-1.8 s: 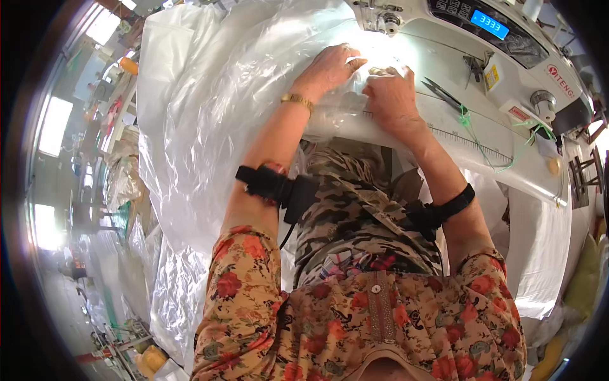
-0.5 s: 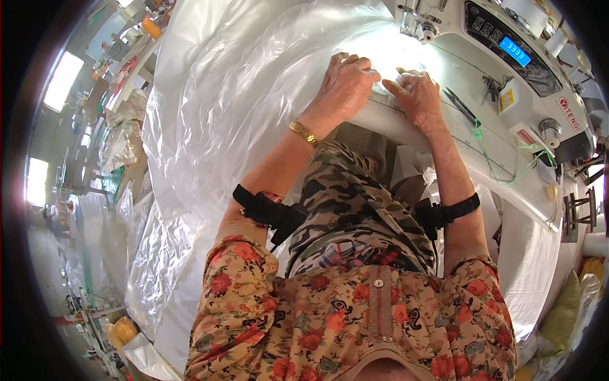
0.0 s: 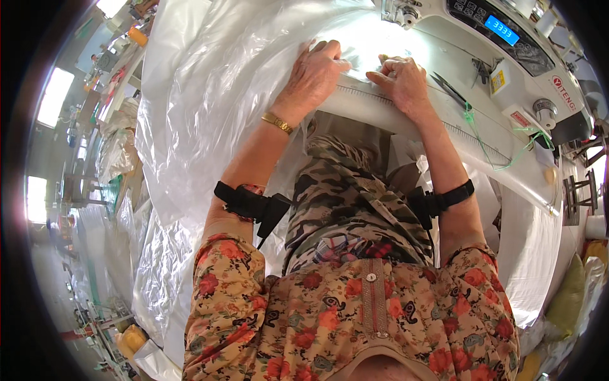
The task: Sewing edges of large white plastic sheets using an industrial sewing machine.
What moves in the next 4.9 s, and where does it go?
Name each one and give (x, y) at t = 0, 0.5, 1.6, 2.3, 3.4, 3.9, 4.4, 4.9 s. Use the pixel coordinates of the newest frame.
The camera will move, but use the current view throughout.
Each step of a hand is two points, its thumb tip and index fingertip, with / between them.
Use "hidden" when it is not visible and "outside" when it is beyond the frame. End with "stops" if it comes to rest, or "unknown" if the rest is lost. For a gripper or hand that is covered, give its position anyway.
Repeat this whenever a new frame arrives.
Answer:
large translucent white plastic sheet: (233, 90) (241, 95) (238, 121) (235, 121) (230, 106) (236, 91) (236, 92) (240, 81)
left hand: (337, 68)/(348, 68) (356, 68)/(360, 66) (373, 81)/(369, 76) (371, 90)/(371, 85) (356, 78)/(369, 74) (363, 72)/(381, 62) (373, 63)/(377, 56) (375, 59)/(373, 57)
right hand: (368, 76)/(383, 80) (375, 75)/(385, 79) (387, 67)/(386, 73) (377, 72)/(389, 77) (379, 82)/(385, 80) (384, 82)/(385, 76) (391, 74)/(390, 63) (395, 57)/(393, 55)

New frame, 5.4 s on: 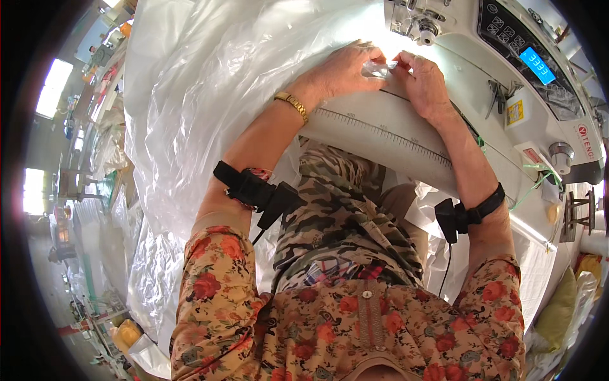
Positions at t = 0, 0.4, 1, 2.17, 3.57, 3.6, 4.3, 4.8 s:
large translucent white plastic sheet: (228, 88) (230, 89) (230, 92) (232, 98) (232, 84) (231, 86) (232, 102) (221, 98)
left hand: (382, 73)/(380, 64) (387, 65)/(376, 58) (382, 61)/(370, 61) (386, 62)/(377, 56) (367, 60)/(367, 62) (367, 59)/(364, 63) (371, 54)/(365, 61) (378, 49)/(380, 45)
right hand: (393, 65)/(399, 65) (388, 65)/(399, 69) (391, 67)/(393, 58) (397, 65)/(398, 59) (409, 78)/(405, 75) (410, 78)/(405, 75) (414, 76)/(410, 73) (412, 76)/(412, 70)

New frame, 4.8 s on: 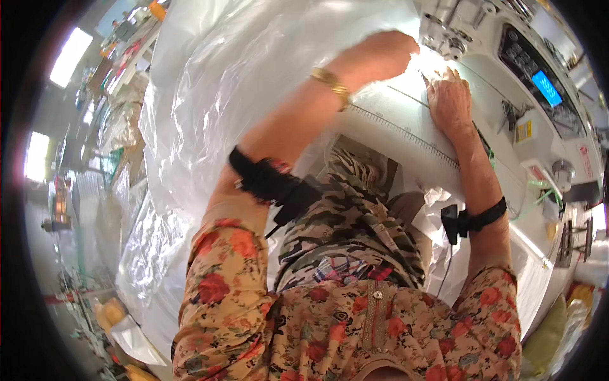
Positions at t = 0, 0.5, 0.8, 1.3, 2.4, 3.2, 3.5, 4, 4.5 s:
large translucent white plastic sheet: (249, 84) (287, 93) (275, 98) (249, 100) (269, 120) (275, 124) (277, 123) (283, 119) (274, 125)
left hand: (404, 57)/(405, 54) (264, 42)/(247, 23) (228, 73)/(224, 56) (156, 77)/(160, 46) (273, 59)/(268, 54) (272, 62)/(269, 52) (273, 61)/(269, 52) (266, 52)/(263, 42) (336, 107)/(329, 94)
right hand: (431, 86)/(431, 81) (438, 85)/(440, 82) (429, 81)/(432, 79) (422, 94)/(426, 92) (345, 139)/(335, 145) (343, 181)/(333, 196) (329, 190)/(325, 201) (357, 200)/(353, 198) (348, 197)/(338, 205)

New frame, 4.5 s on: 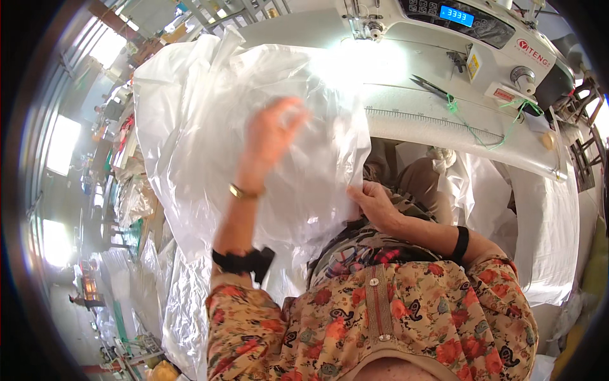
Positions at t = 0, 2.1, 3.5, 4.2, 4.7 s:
large translucent white plastic sheet: (266, 148) (262, 174) (265, 185) (268, 144) (258, 126)
left hand: (307, 114)/(299, 107) (340, 229)/(338, 225) (327, 244)/(331, 218) (339, 219)/(343, 207) (343, 147)/(346, 139)
right hand: (347, 187)/(342, 198) (344, 257)/(345, 252) (355, 86)/(348, 77) (353, 86)/(354, 73) (355, 90)/(355, 77)

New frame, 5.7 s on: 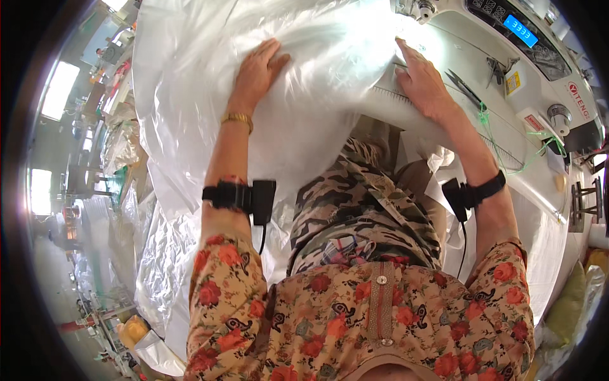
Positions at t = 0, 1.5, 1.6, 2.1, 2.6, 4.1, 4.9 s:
large translucent white plastic sheet: (271, 100) (274, 94) (275, 91) (284, 91) (284, 102) (265, 133) (266, 139)
left hand: (287, 56)/(278, 43) (276, 56)/(280, 39) (277, 55)/(281, 38) (283, 50)/(289, 33) (287, 57)/(283, 48) (314, 209)/(301, 198) (312, 201)/(315, 204)
right hand: (402, 65)/(399, 37) (297, 127)/(291, 113) (296, 132)/(289, 115) (332, 155)/(333, 156) (359, 189)/(344, 193) (380, 170)/(380, 163) (323, 214)/(321, 220)

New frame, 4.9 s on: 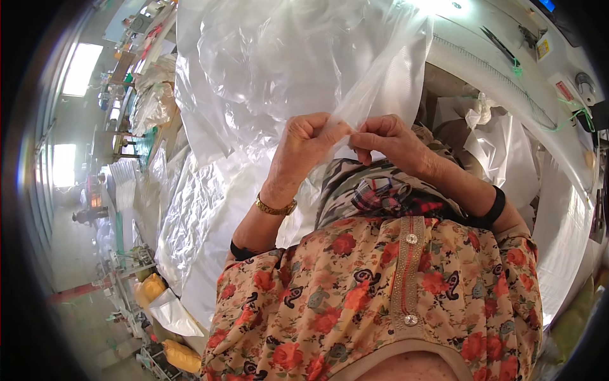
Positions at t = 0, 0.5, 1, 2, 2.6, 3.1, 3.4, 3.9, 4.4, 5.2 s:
large translucent white plastic sheet: (300, 67) (297, 70) (293, 68) (283, 64) (260, 63) (290, 63) (291, 69) (290, 74) (293, 52) (314, 19)
left hand: (343, 128)/(346, 134) (278, 103)/(280, 110) (284, 110)/(282, 110) (363, 160)/(364, 151) (386, 166)/(395, 156) (371, 154)/(380, 150) (374, 151)/(372, 150) (370, 150)/(374, 141) (367, 154)/(371, 129) (391, 108)/(399, 100)
right hand: (353, 143)/(351, 153) (357, 146)/(360, 158) (349, 142)/(350, 152) (396, 129)/(397, 137) (395, 158)/(392, 161) (379, 166)/(383, 161) (373, 177)/(374, 168) (413, 108)/(410, 98) (425, 19)/(433, 8) (423, 24)/(432, 11)

